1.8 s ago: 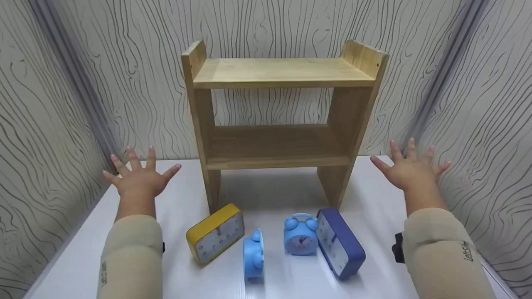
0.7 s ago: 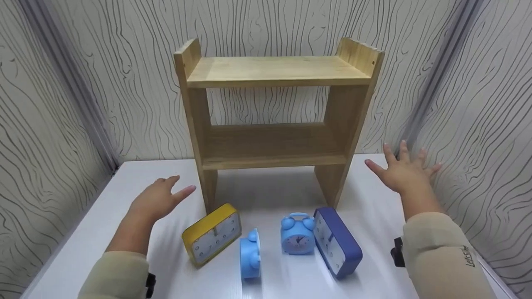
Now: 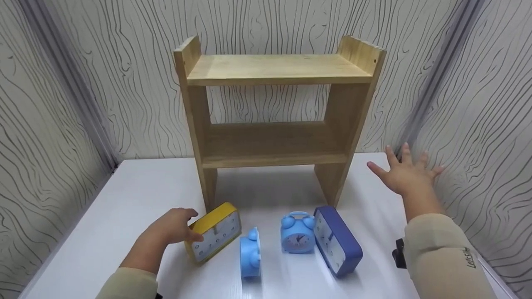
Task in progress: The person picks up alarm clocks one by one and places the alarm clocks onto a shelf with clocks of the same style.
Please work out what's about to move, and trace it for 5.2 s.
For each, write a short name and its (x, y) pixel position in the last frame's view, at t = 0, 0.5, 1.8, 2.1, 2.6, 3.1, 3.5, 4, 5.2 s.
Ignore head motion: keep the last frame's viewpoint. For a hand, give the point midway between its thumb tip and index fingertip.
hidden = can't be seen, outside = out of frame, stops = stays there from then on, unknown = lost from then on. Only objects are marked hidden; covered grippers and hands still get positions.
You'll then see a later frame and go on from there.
yellow rectangular alarm clock: (214, 233) (214, 233) (214, 224) (220, 214) (241, 204) (257, 202) (264, 203) (269, 196) (275, 185)
left hand: (207, 234) (209, 240) (207, 228) (212, 221) (232, 211) (248, 208) (254, 209) (257, 198) (257, 196)
right hand: (383, 162) (384, 162) (365, 172) (356, 181) (317, 196) (291, 197) (289, 197) (297, 191) (305, 177)

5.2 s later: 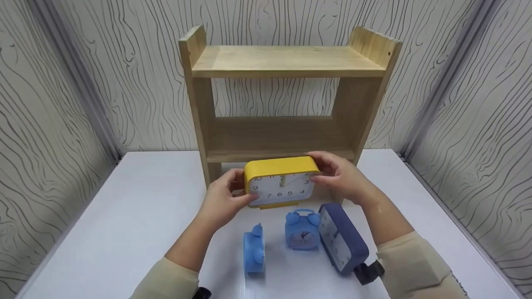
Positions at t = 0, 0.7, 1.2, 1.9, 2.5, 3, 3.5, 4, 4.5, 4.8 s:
yellow rectangular alarm clock: (281, 181) (259, 140) (246, 128) (247, 128) stops
left hand: (262, 192) (243, 156) (235, 144) (238, 141) (231, 134) (228, 136) (226, 134) (227, 136) (234, 144) (245, 154)
right hand: (312, 174) (320, 162) (317, 169) (317, 172) (316, 173) (316, 174) (316, 175) (314, 177) stops

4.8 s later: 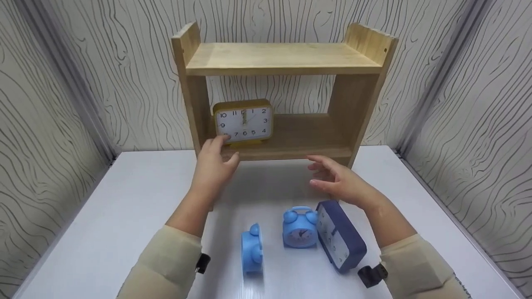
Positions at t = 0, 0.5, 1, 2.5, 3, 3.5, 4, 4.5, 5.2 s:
light blue twin-bell alarm clock: (251, 250) (251, 250) (251, 250) (253, 253) (253, 252) (253, 252) (258, 258) (260, 249) (264, 221)
left hand: (241, 153) (253, 179) (264, 216) (267, 239) (269, 241) (263, 254) (259, 259) (260, 250) (262, 225)
right hand: (315, 178) (314, 182) (313, 183) (310, 187) (310, 188) (310, 189) (310, 189) (311, 188) (307, 190)

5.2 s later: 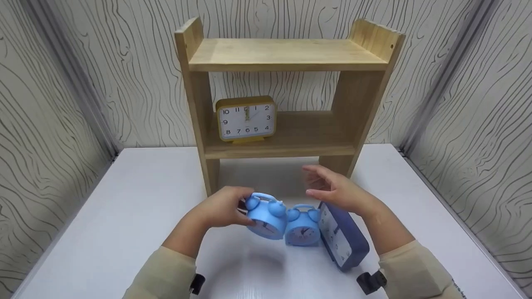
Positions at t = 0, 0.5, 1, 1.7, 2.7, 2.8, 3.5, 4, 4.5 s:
light blue twin-bell alarm clock: (266, 218) (272, 200) (276, 198) (280, 181) (276, 169) (272, 160) (252, 76) (235, 31) (234, 26)
left hand: (264, 223) (271, 204) (274, 200) (272, 184) (268, 173) (264, 165) (239, 81) (222, 37) (223, 28)
right hand: (310, 188) (300, 195) (295, 201) (302, 185) (303, 179) (304, 181) (304, 192) stops

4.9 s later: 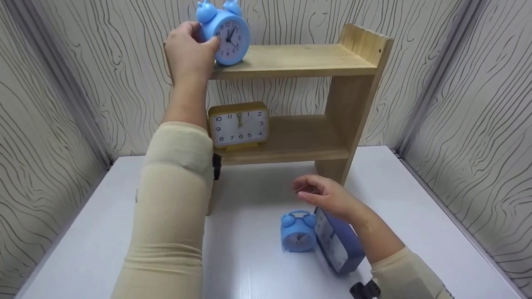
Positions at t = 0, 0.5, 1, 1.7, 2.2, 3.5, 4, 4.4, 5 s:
left hand: (216, 38) (215, 40) (217, 43) (231, 51) (248, 108) (258, 188) (262, 194) (264, 198) (265, 202)
right hand: (301, 197) (302, 196) (301, 196) (300, 199) (301, 202) (300, 208) (298, 219) (297, 228) (297, 231)

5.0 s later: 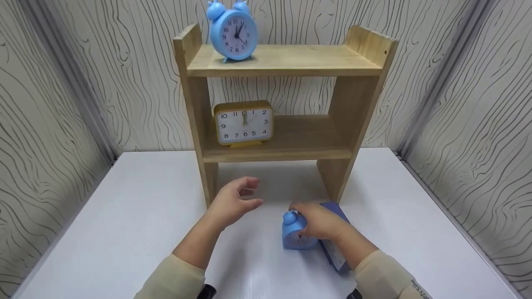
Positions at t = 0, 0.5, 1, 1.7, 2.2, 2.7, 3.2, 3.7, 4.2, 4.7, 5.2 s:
light blue twin-bell alarm clock: (299, 231) (299, 224) (297, 217) (295, 218) (287, 203) (285, 195) (287, 193) (299, 166) (317, 117) (326, 57) (330, 33)
left hand: (268, 199) (270, 203) (285, 219) (294, 223) (282, 206) (278, 197) (280, 193) (276, 188) (276, 191) (280, 195) (283, 194)
right hand: (299, 229) (299, 221) (298, 214) (296, 217) (302, 200) (302, 198) (305, 196) (322, 170) (342, 125) (351, 65) (355, 32)

